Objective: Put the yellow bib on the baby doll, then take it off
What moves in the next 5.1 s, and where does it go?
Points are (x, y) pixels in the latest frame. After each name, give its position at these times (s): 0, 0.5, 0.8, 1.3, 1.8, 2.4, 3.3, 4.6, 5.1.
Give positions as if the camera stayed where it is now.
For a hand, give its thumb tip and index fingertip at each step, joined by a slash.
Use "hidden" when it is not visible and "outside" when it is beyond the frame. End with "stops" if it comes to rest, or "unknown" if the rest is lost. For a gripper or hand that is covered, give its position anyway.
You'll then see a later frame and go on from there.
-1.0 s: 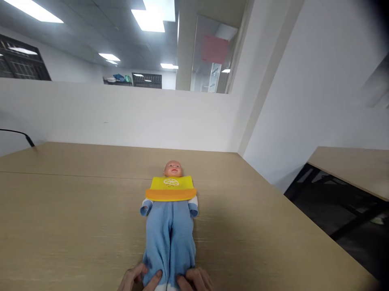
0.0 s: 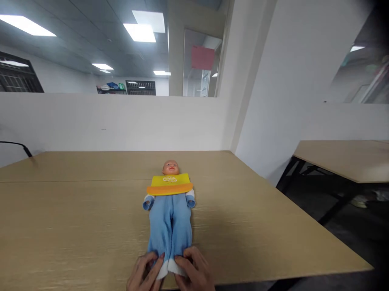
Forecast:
left hand: (156, 267)/(166, 258) (159, 268)/(169, 256) (159, 269)/(168, 258) (153, 276)/(167, 270) (157, 273)/(170, 267) (168, 289)/(166, 280) (168, 285)/(170, 285) (159, 169)/(164, 173) (161, 168)/(165, 170)
right hand: (184, 267)/(178, 262) (194, 272)/(185, 249) (192, 272)/(185, 249) stops

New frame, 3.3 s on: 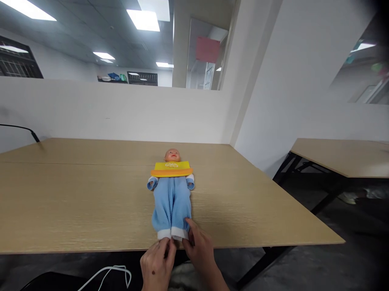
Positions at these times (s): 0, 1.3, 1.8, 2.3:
yellow bib with orange pocket: (172, 169) (171, 173) (172, 174) (173, 177)
baby doll in blue overalls: (172, 188) (171, 193) (172, 192) (174, 196)
left hand: (169, 241)/(171, 242) (161, 155)/(165, 160) (163, 154)/(167, 157) (159, 157)/(165, 158)

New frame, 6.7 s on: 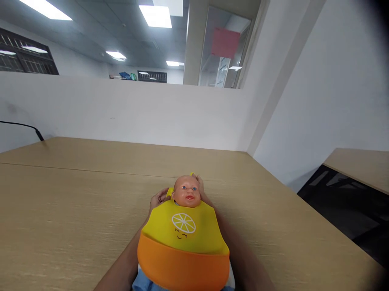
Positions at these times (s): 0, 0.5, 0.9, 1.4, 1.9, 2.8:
yellow bib with orange pocket: (184, 241) (185, 241) (184, 238) (183, 240) (191, 227) (261, 202)
baby doll in blue overalls: (184, 271) (183, 278) outside stops
left hand: (171, 197)/(169, 188) (170, 196)/(168, 190) (166, 193)/(165, 192) (166, 198)/(166, 194) (164, 193)/(169, 196) (166, 195)/(168, 201)

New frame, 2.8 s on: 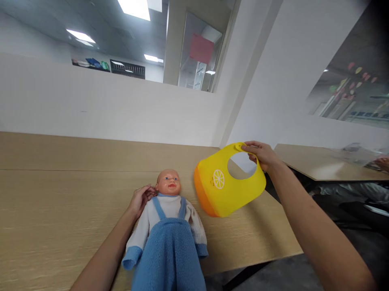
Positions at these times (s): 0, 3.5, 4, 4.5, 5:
yellow bib with orange pocket: (226, 181) (221, 203) stops
baby doll in blue overalls: (168, 238) (170, 169) (172, 173) (171, 180) (169, 187)
right hand: (239, 148)/(243, 147) (176, 151)/(164, 154) (175, 150)/(164, 153) (184, 160)/(182, 162) (176, 242)/(172, 227)

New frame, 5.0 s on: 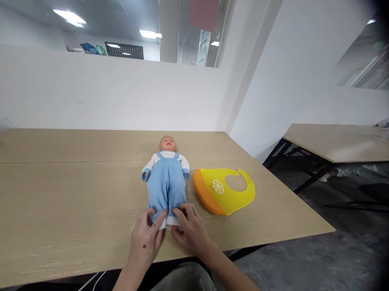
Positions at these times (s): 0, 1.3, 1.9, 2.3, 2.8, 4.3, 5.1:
left hand: (158, 224)/(165, 212) (159, 224)/(167, 215) (167, 228)/(166, 221) (166, 232)/(163, 233) (166, 231)/(165, 241) (167, 232)/(164, 245) (162, 229)/(171, 221)
right hand: (176, 226)/(171, 212) (173, 224)/(172, 219) (176, 224)/(177, 212) (175, 225)/(176, 212) (174, 226)/(175, 214) (174, 228)/(176, 227) (175, 228)/(177, 229)

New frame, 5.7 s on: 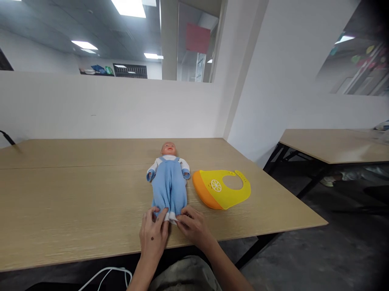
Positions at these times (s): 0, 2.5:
left hand: (164, 217)/(167, 208) (160, 210)/(165, 207)
right hand: (179, 218)/(176, 220) (231, 177)/(230, 175)

